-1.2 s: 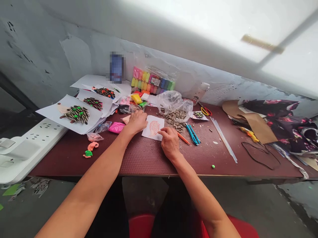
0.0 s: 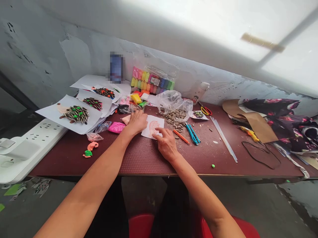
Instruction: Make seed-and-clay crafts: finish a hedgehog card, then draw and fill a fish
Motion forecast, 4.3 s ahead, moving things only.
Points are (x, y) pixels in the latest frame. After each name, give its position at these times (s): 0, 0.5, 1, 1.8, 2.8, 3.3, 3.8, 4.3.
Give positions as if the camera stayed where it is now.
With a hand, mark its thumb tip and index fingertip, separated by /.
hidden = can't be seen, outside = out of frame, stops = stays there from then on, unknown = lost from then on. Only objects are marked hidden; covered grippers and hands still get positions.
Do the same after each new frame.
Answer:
right hand: (157, 136)/(151, 136) (159, 137)/(152, 136) (150, 139)/(144, 137) (142, 141)/(139, 137) (148, 136)/(144, 135) (146, 140)/(140, 139) (146, 139)/(142, 139) (144, 140)/(140, 136)

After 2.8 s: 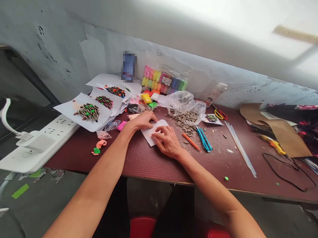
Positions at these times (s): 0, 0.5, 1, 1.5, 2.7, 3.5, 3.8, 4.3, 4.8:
right hand: (155, 138)/(151, 137) (153, 142)/(147, 140) (153, 141)/(149, 140) (151, 143)/(147, 138) (152, 141)/(148, 139) (156, 137)/(152, 133) (153, 138)/(151, 136) (171, 126)/(167, 119) (165, 127)/(162, 118)

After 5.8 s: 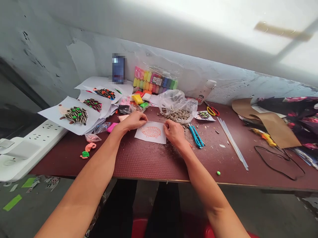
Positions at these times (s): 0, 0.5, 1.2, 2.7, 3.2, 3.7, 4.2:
left hand: (144, 123)/(147, 124) (142, 127)/(146, 127) (141, 126)/(145, 126) (138, 132)/(145, 127) stops
right hand: (165, 126)/(164, 127) (166, 126)/(163, 126) (145, 132)/(143, 132) (144, 135)/(140, 132) stops

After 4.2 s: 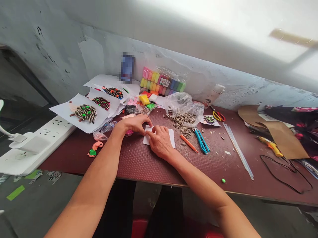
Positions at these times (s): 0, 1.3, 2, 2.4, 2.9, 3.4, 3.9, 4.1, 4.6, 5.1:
left hand: (143, 133)/(150, 128) (143, 133)/(150, 128) (145, 130)/(151, 128) stops

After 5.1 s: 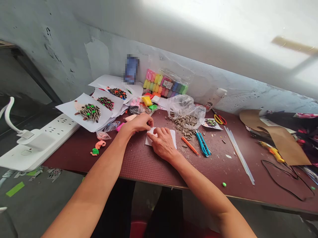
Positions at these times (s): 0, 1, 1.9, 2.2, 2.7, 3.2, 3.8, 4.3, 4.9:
left hand: (148, 128)/(151, 128) (148, 128)/(151, 129) (148, 129)/(151, 129) (147, 128)/(151, 129) (147, 128)/(151, 129) (146, 128)/(150, 127) (147, 137)/(150, 129) stops
right hand: (152, 139)/(148, 135) (155, 135)/(151, 133) (155, 139)/(151, 139) (153, 141)/(151, 142) (152, 140)/(149, 138) (162, 134)/(155, 129) (156, 133)/(153, 133) (151, 135)/(150, 137) (149, 136)/(149, 137)

